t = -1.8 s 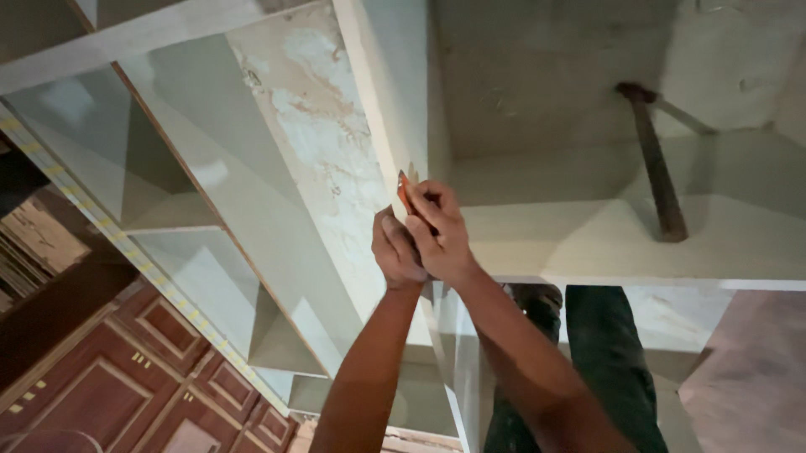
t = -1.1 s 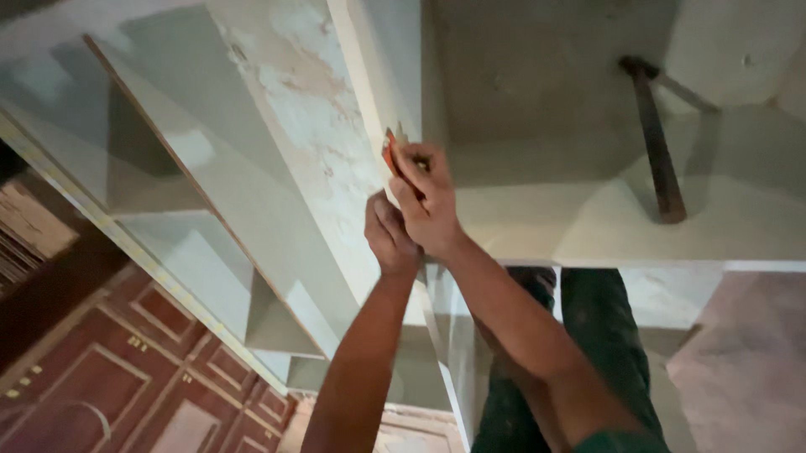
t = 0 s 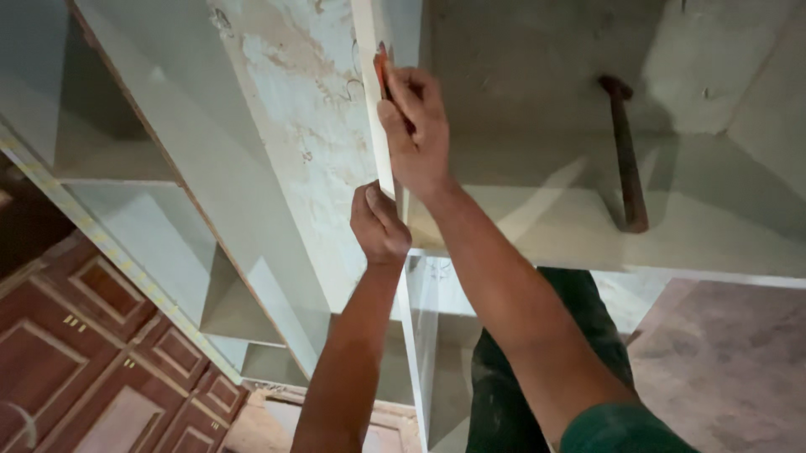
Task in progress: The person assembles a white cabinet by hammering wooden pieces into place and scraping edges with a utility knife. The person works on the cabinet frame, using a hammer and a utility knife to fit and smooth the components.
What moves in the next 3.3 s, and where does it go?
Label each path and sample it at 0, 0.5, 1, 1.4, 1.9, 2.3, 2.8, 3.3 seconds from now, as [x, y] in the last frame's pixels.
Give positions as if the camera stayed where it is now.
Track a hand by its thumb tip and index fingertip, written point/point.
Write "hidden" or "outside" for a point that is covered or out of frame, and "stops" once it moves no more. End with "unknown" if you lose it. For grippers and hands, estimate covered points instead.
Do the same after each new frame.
orange utility knife: [384, 83] [384, 85] [382, 40] outside [381, 2] [494, 147] [596, 403] [795, 452]
left hand: [372, 191]/[387, 188] [372, 190]/[386, 187] [373, 187]/[387, 191] [374, 192]/[386, 188] [373, 184]/[386, 178] [376, 187]/[387, 186] [397, 178]/[381, 182] [413, 287]/[396, 278]
right hand: [389, 117]/[388, 81] [384, 101]/[385, 61] [377, 49]/outside [376, 27]/outside [375, 13]/outside [505, 78]/[497, 55] [589, 391]/[582, 356] [771, 443]/[769, 420]

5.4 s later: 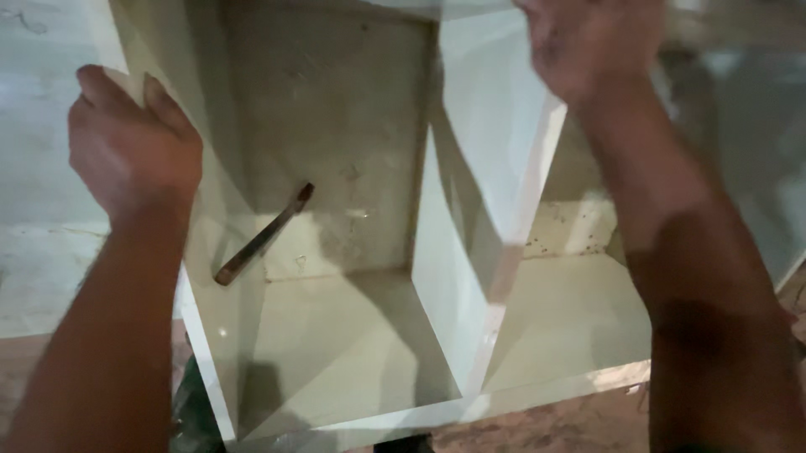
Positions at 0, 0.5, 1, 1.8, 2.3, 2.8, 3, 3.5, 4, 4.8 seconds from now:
left hand: [151, 93]/[111, 89] [154, 92]/[117, 89] [152, 92]/[118, 94] [153, 87]/[121, 86] [152, 95]/[137, 100] [163, 104]/[145, 104] [165, 97]/[145, 94] [164, 93]/[147, 89] [177, 108]/[149, 91] [173, 106]/[141, 91]
right hand: outside/[559, 28] outside outside outside outside outside outside outside outside outside

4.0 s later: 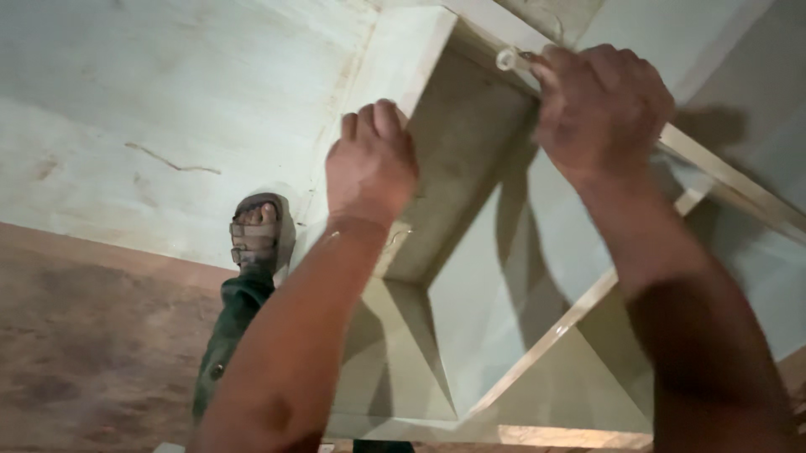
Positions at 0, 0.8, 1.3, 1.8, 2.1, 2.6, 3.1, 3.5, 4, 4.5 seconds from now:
orange utility knife: [536, 63] [542, 68] [513, 48] [517, 42] [483, 23] [461, 22] outside outside outside outside
left hand: [399, 134]/[382, 112] [399, 133]/[382, 114] [397, 131]/[381, 106] [395, 129]/[386, 107] [400, 134]/[389, 116] [400, 142]/[381, 107] [403, 147]/[392, 117] [404, 149]/[396, 113] [407, 142]/[394, 111] [427, 143]/[411, 120]
right hand: [543, 51]/[536, 39] [550, 72]/[548, 53] [533, 63]/[534, 47] [521, 53]/[516, 40] [523, 51]/[505, 21] [462, 5]/outside outside outside outside outside

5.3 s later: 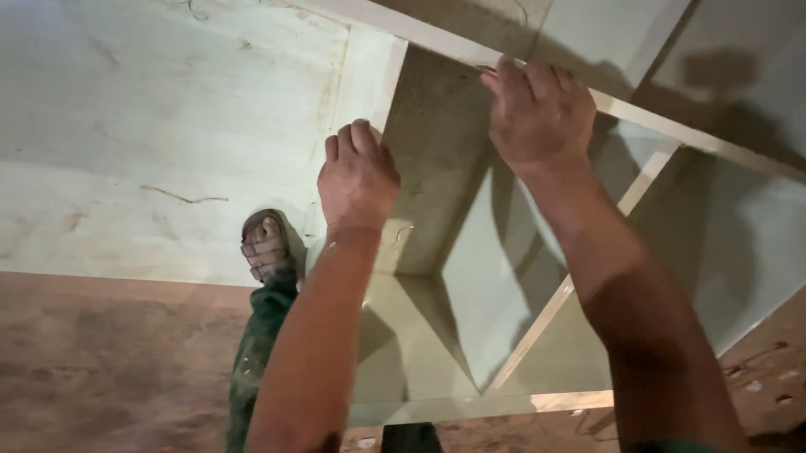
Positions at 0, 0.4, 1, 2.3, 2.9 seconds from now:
orange utility knife: [491, 72] [455, 61] [433, 204] [352, 388] outside
left hand: [383, 147]/[364, 125] [378, 143]/[361, 121] [380, 142]/[360, 133] [304, 64]/[315, 28] outside
right hand: [505, 82]/[516, 70] [478, 72]/[488, 58] [436, 203]/[432, 203] [337, 388]/[350, 387] outside/[235, 446]

